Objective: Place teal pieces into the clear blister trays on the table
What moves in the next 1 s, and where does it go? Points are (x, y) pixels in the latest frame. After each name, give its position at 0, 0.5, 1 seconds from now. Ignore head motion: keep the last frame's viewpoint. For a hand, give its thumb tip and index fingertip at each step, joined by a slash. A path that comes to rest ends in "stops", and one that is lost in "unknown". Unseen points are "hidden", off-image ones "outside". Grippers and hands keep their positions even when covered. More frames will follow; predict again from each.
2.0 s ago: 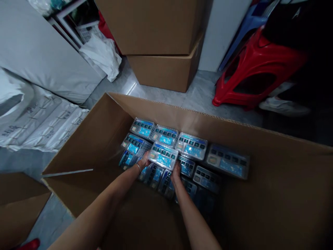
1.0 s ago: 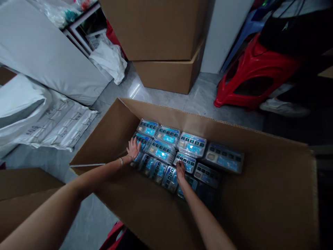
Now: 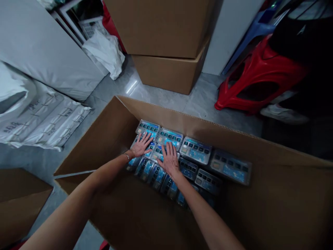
right hand: (157, 158)/(162, 145) (160, 157)/(165, 145) (164, 156)/(169, 144)

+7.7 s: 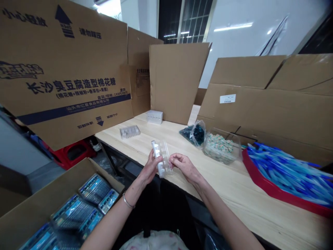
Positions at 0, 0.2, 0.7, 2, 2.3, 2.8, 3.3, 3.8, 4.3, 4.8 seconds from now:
thin stack of clear blister trays: (158, 158) (155, 154) (132, 157) (135, 157) (131, 159) (124, 162) (125, 163) (130, 157) (134, 159) (127, 163)
clear blister tray: (166, 157) (160, 157) (152, 139) (149, 135) stops
clear blister tray: hidden hidden hidden hidden (139, 157) (146, 148) (147, 143) (140, 144) stops
left hand: (161, 157)/(158, 148) (156, 152)/(154, 146) (131, 154)/(135, 153) (139, 156)/(132, 149) unknown
right hand: (170, 158)/(170, 161) (163, 154)/(163, 156) (158, 143)/(156, 144) (136, 150)/(136, 152) (139, 147)/(140, 150) (139, 152)/(140, 148) (144, 145)/(146, 141) (131, 148)/(131, 150) (134, 151)/(135, 153) (156, 147)/(156, 148)

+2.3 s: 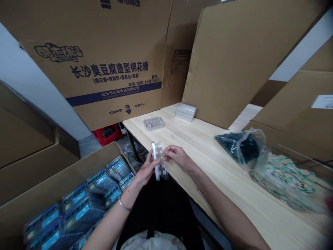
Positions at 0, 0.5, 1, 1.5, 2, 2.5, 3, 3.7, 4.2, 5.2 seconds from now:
thin stack of clear blister trays: (153, 163) (145, 164) (147, 165) (154, 161) (157, 165) (149, 165) (159, 168) (170, 170) (173, 171) (167, 173)
clear blister tray: (162, 162) (171, 148) (172, 142) (164, 141) stops
clear blister tray: hidden hidden hidden hidden hidden (183, 155) (198, 146) (200, 148) stops
right hand: (165, 152)/(165, 154) (162, 152)/(163, 147) (168, 144)/(171, 139) (156, 151)/(155, 152) (159, 157)/(160, 158) (186, 156)/(186, 158) (190, 150)/(187, 151) (174, 161)/(172, 163) (177, 162)/(177, 164) (175, 161)/(173, 161)

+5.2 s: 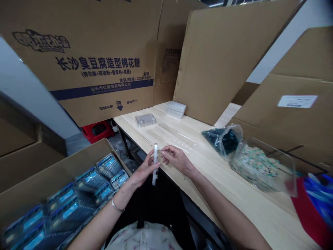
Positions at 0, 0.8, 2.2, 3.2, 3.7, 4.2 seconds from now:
thin stack of clear blister trays: (155, 164) (161, 168) (165, 167) (165, 168) (172, 171) (176, 172)
left hand: (159, 162)/(157, 150) (166, 165)/(166, 153) (170, 165)/(171, 155) (170, 166)/(170, 155) (177, 169)/(176, 157) (181, 172)/(178, 155)
right hand: (162, 152)/(161, 153) (166, 156)/(165, 159) (183, 154)/(185, 148) (192, 170)/(190, 163) (193, 163)/(191, 160) (183, 163)/(181, 166)

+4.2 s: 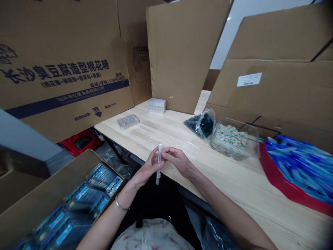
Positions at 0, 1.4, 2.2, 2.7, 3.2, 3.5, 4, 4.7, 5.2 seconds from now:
thin stack of clear blister trays: (159, 163) (150, 166) (160, 169) (161, 169) (156, 166) (153, 168) (173, 174) hidden hidden
clear blister tray: hidden hidden hidden hidden (167, 168) (210, 168) (210, 157) (214, 158) (214, 158)
left hand: (163, 162)/(161, 148) (150, 163)/(153, 156) (162, 166)/(160, 151) (164, 168)/(161, 152) (157, 161)/(159, 153) (155, 163)/(157, 155) (176, 168)/(176, 156) (180, 165)/(179, 160) (159, 115)/(159, 110)
right hand: (162, 154)/(162, 156) (176, 169)/(172, 170) (163, 156)/(163, 159) (164, 155)/(164, 158) (178, 154)/(177, 156) (220, 172)/(217, 176) (205, 164)/(201, 163) (220, 198)/(216, 201) unknown

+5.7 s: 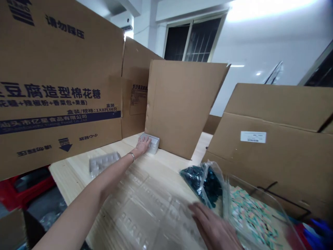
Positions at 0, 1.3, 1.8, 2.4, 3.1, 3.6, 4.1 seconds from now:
thick stack of clear blister trays: (149, 141) (149, 141) (149, 141) (149, 143) (134, 183) outside hidden
left hand: (148, 147)/(151, 140) (144, 147)/(149, 141) (145, 149)/(149, 141) (145, 148)/(148, 145) (125, 190)/(125, 172) outside unknown
right hand: (194, 204)/(182, 192) (155, 139)/(155, 139) (155, 138)/(156, 139) (156, 138)/(157, 139) (146, 202)/(147, 190) outside unknown

